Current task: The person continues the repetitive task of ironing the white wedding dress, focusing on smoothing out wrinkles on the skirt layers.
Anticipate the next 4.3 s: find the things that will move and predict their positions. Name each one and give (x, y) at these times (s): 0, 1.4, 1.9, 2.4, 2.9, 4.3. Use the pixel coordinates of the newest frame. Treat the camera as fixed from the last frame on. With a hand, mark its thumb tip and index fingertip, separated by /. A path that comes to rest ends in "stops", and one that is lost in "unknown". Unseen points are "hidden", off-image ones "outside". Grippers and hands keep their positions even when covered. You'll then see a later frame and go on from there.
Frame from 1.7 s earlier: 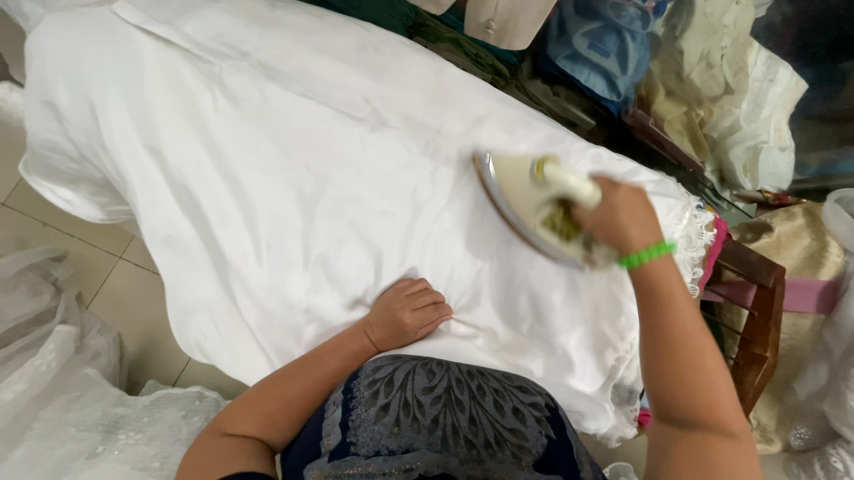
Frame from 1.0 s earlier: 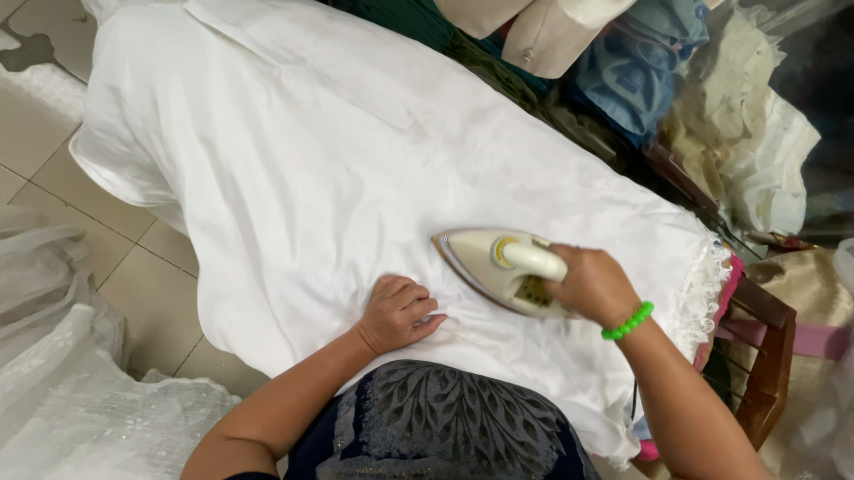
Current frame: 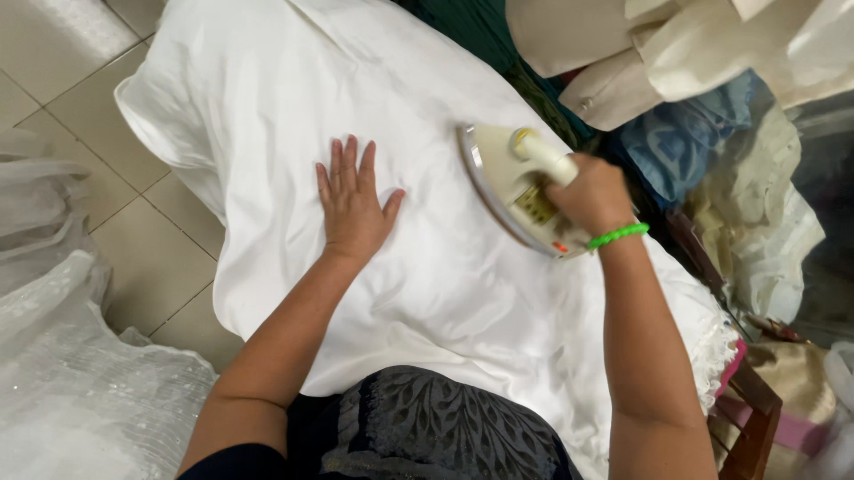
cream electric iron: (524, 188) (366, 35) (413, 58) (392, 32) (454, 69) (382, 78)
left hand: (400, 201)/(371, 154) (391, 203)/(368, 172) (386, 203)/(365, 173) (382, 200)/(367, 173) (381, 203)/(365, 175) (352, 205)/(360, 180)
right hand: (550, 197)/(560, 175) (393, 31)/(393, 21) (437, 52)/(443, 40) (415, 24)/(421, 13) (480, 65)/(487, 61) (413, 75)/(412, 64)

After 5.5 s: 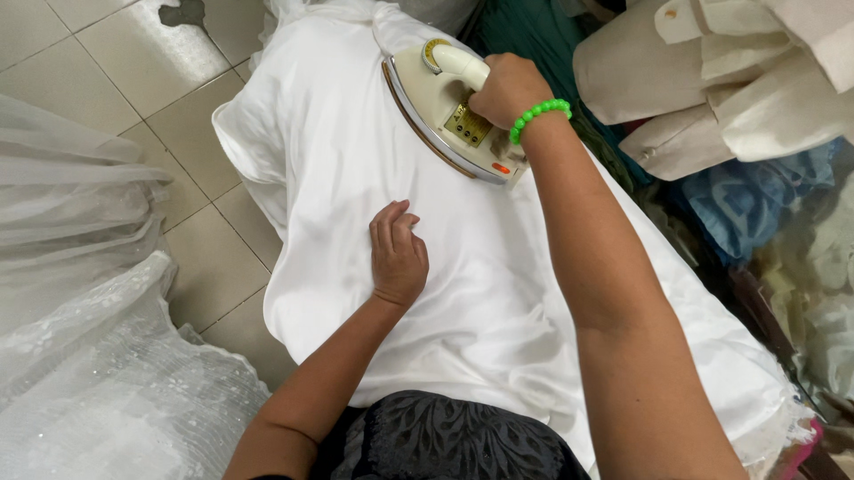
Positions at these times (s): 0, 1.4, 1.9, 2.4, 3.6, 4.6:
cream electric iron: (451, 113) (475, 87) (642, 216) (550, 349) (530, 220) (469, 156)
left hand: (402, 241)/(417, 229) (412, 236)/(419, 223) (422, 243)/(424, 230) (408, 236)/(385, 221) (376, 223)/(337, 206) (370, 223)/(330, 204)
right hand: (482, 111)/(483, 100) (500, 82)/(505, 75) (652, 218)/(673, 237) (581, 377)/(586, 344) (560, 230)/(568, 202) (493, 160)/(501, 140)

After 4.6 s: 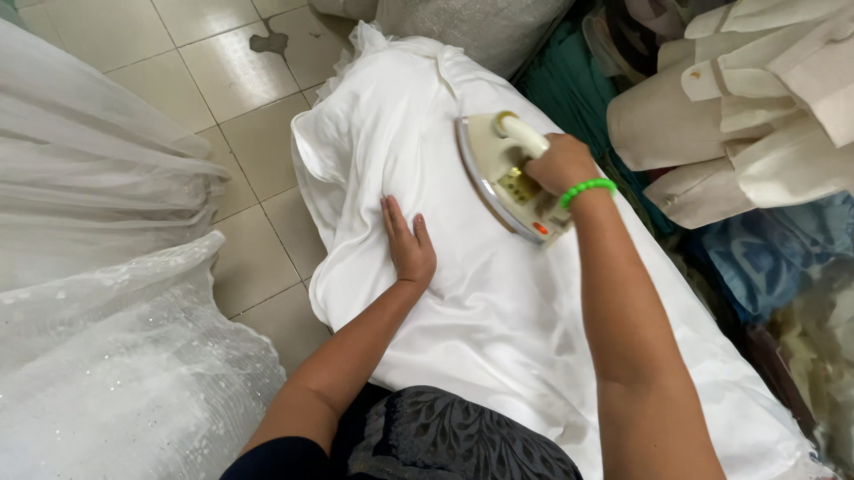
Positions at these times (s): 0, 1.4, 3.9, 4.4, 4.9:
cream electric iron: (511, 173) (598, 227) hidden hidden hidden
left hand: (418, 218)/(388, 197) (423, 220)/(393, 196) (535, 303)/(534, 264) (538, 297)/(536, 259) (537, 295)/(537, 255)
right hand: (532, 178)/(540, 164) (616, 231)/(632, 226) unknown

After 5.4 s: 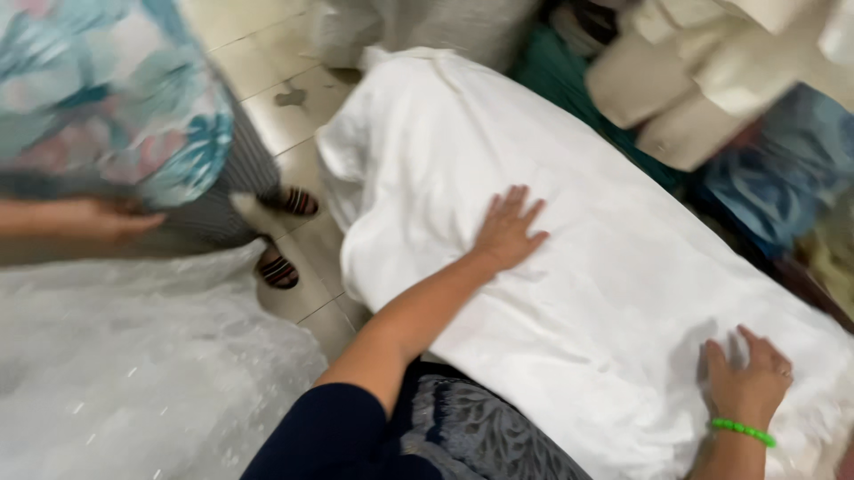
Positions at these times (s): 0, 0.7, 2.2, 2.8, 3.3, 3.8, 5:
cream electric iron: hidden outside (639, 396) (720, 351) (667, 294) (612, 312) (703, 357)
left hand: (551, 239)/(546, 204) (533, 247)/(528, 214) (531, 242)/(525, 215) (515, 231)/(511, 201) (492, 215)/(483, 188) (488, 210)/(482, 188) (363, 238)/(348, 222)
right hand: (711, 349)/(743, 331) outside (663, 426)/(672, 406) (742, 368)/(745, 359) (691, 304)/(704, 283) (637, 334)/(623, 303) (742, 375)/(731, 363)

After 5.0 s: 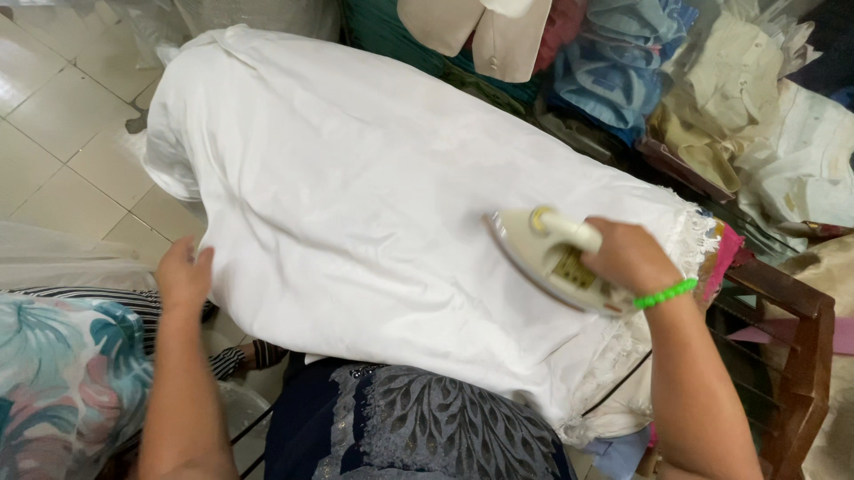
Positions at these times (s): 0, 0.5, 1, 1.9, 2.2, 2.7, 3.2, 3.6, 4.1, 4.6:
cream electric iron: (558, 259) (526, 187) (450, 231) (526, 348) (593, 284) (587, 177) (509, 151) (631, 192) (528, 346) (662, 229)
left hand: (213, 250)/(194, 239) (432, 334)/(439, 290) (421, 360)/(423, 319) (421, 338)/(423, 325) (420, 340)/(441, 322) (418, 341)/(436, 323) (420, 329)/(436, 315) (424, 334)/(439, 306) (415, 330)/(431, 307) (414, 327)/(431, 309)
right hand: (590, 264)/(582, 256) (547, 188)/(540, 160) (474, 234)/(454, 211) (569, 376)/(549, 344) (626, 293)/(622, 286) (599, 190)/(613, 162) (526, 152)/(531, 132) (658, 196)/(663, 192) (572, 379)/(564, 356) (684, 227)/(704, 221)

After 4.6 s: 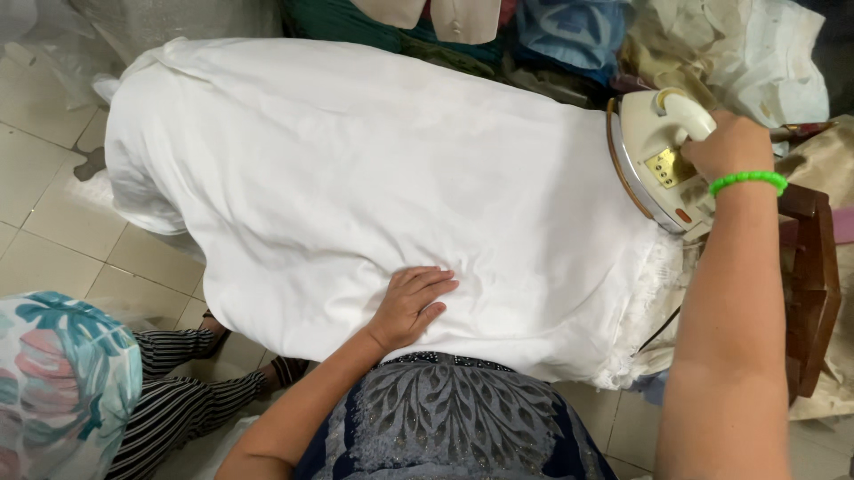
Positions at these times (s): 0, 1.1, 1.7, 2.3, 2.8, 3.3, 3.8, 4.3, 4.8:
cream electric iron: (663, 160) (531, 120) (443, 195) (393, 92) (319, 146) (330, 73) (439, 87) (518, 244) (584, 118)
left hand: (445, 312)/(457, 290) (445, 310)/(450, 303) (441, 307)/(445, 299) (436, 308)/(437, 295) (423, 296)/(434, 293) (422, 293)/(432, 289) (428, 292)/(435, 289) (370, 142)/(352, 110) (397, 165)/(373, 138)
right hand: (686, 153)/(703, 143) (545, 124)/(553, 99) (477, 200)/(457, 176) (413, 82)/(402, 77) (337, 147)/(326, 141) (350, 60)/(340, 52) (459, 77)/(458, 69) (551, 262)/(532, 237) (604, 119)/(604, 105)

